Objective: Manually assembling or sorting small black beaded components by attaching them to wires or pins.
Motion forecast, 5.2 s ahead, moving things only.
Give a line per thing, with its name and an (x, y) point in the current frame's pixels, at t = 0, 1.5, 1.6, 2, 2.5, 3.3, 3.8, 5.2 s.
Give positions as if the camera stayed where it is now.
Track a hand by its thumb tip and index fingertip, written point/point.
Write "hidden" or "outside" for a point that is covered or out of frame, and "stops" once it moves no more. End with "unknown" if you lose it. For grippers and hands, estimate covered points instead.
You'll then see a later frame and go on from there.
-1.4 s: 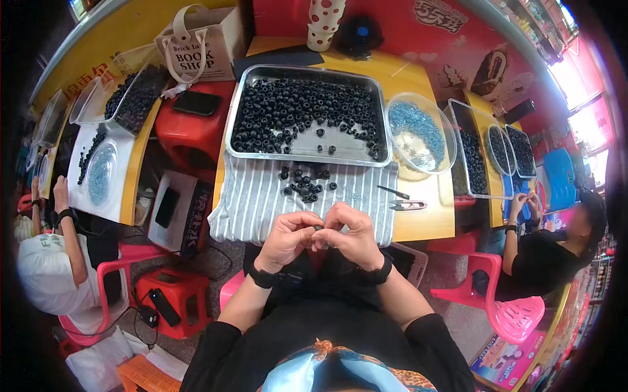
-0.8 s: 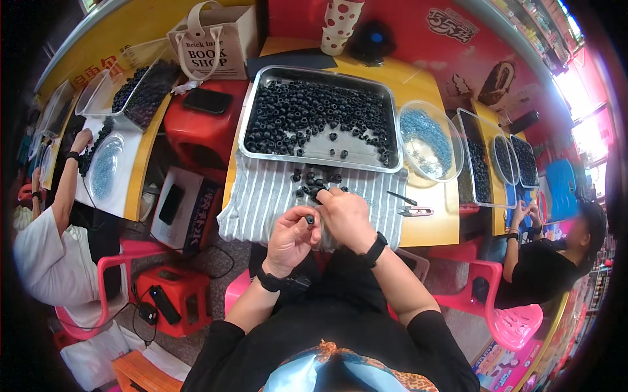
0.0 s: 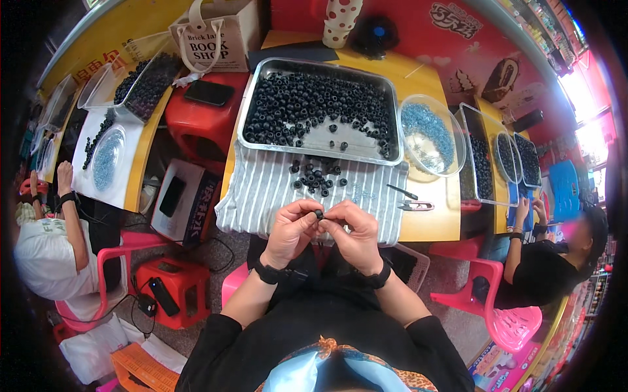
small black bead: hidden hidden hidden hidden (330, 197) (318, 217) stops
left hand: (311, 215)/(318, 207) (319, 222)/(329, 211) (319, 223)/(329, 217) (321, 226)/(326, 228) (318, 219)/(324, 223) (311, 216)/(321, 209) stops
right hand: (325, 223)/(325, 218) (419, 196)/(423, 187) (447, 185)/(452, 177) (361, 201)/(360, 192) (332, 203)/(339, 196) (341, 217)/(340, 207) (356, 187)/(358, 183) (363, 187)/(360, 185)

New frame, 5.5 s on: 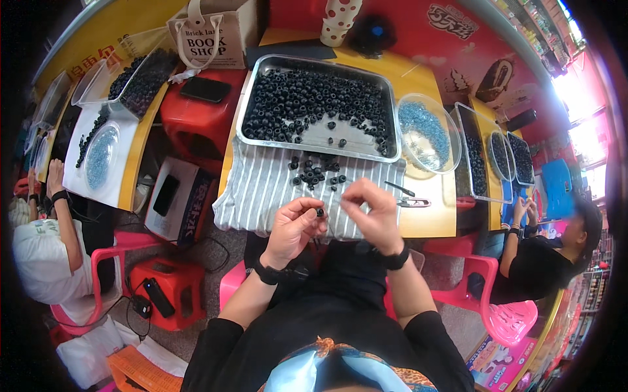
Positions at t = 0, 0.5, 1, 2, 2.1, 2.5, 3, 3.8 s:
small black bead: (320, 212) (319, 215) (317, 212) (320, 218) (320, 219) (315, 224) hidden hidden
right hand: (344, 202)/(347, 200) (336, 207)/(337, 200) (330, 213)/(334, 209) (323, 227)/(329, 223) (323, 228)/(328, 222) (316, 234)/(314, 217) (468, 173)/(471, 167) (340, 189)/(341, 183)

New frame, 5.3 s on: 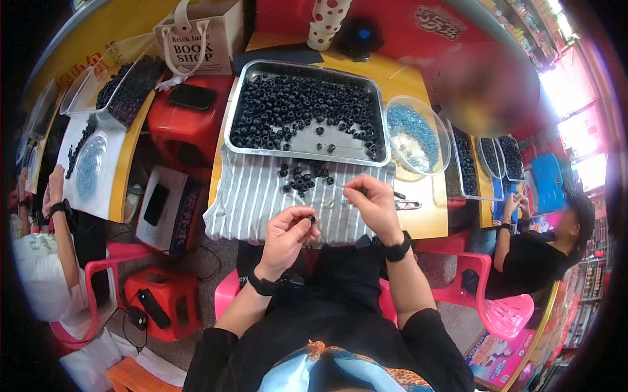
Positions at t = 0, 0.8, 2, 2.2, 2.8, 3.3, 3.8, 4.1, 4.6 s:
small black bead: (312, 220) (304, 229) (304, 221) (308, 222) (309, 228) (307, 236) (308, 226) (309, 225) (309, 234)
right hand: (346, 194)/(345, 191) (314, 219)/(314, 214) (346, 219)/(347, 216) (335, 230)/(334, 225) (312, 235)/(317, 230) (306, 247)/(307, 230) (311, 238)/(316, 233) (311, 234)/(318, 231) (309, 242)/(307, 223)

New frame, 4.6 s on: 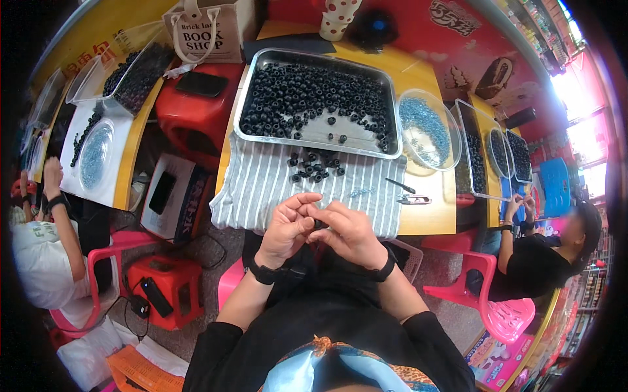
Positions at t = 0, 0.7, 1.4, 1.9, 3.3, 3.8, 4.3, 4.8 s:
left hand: (310, 218)/(319, 196) (312, 214)/(323, 201) (308, 209)/(315, 213) (323, 226)/(327, 216) (321, 220)/(325, 212) (317, 217)/(320, 205) (312, 213)/(317, 202) (311, 212)/(316, 203)
right hand: (317, 233)/(316, 213) (461, 172)/(464, 166) (323, 186)/(329, 179) (327, 220)/(324, 222) (337, 221)/(339, 219) (330, 223)/(328, 211) (334, 181)/(337, 179) (336, 191)/(341, 186)

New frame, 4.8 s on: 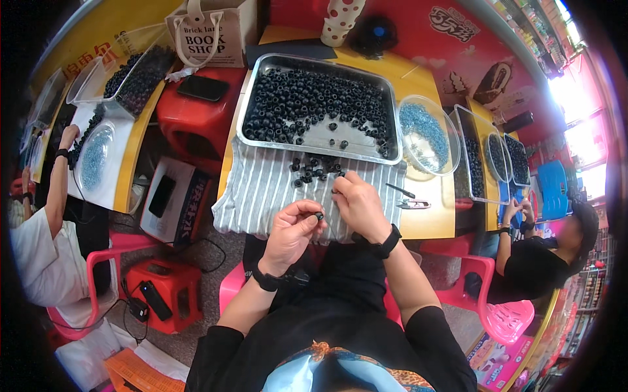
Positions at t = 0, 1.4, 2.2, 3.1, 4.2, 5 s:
small black bead: (319, 216) (318, 217) (321, 229) hidden hidden hidden
right hand: (336, 196)/(341, 191) (320, 226)/(327, 219) (321, 237)/(315, 224) (457, 171)/(463, 160) (332, 236)/(333, 229) (369, 205)/(376, 202)

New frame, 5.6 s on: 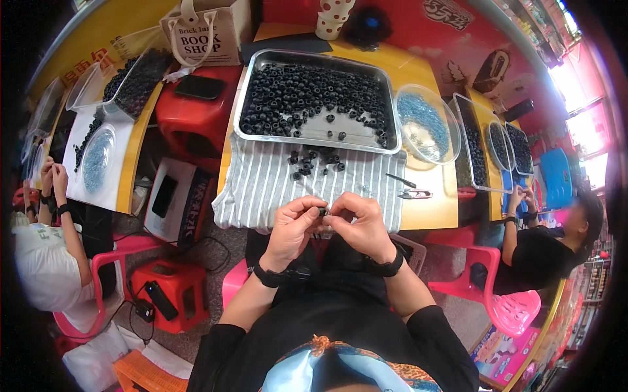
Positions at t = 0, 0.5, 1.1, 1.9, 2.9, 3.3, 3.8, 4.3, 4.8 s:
small black bead: (341, 167) (341, 167) (341, 167) (341, 167) (341, 167) (341, 167) (341, 167) (329, 187) (318, 208)
left hand: (315, 209)/(323, 204) (305, 206)/(314, 201) (304, 204)/(313, 200) (310, 209)/(313, 189) (306, 211)/(307, 188) (317, 215)/(325, 195) (317, 211)/(326, 198) (319, 213)/(323, 202) (311, 208)/(318, 203)
right hand: (330, 218)/(335, 215) (335, 186)/(339, 181) (327, 212)/(324, 206) (319, 219)/(314, 203) (312, 221)/(309, 212) (431, 183)/(433, 174) (359, 180)/(361, 169) (328, 217)/(331, 214) (376, 196)/(381, 192)

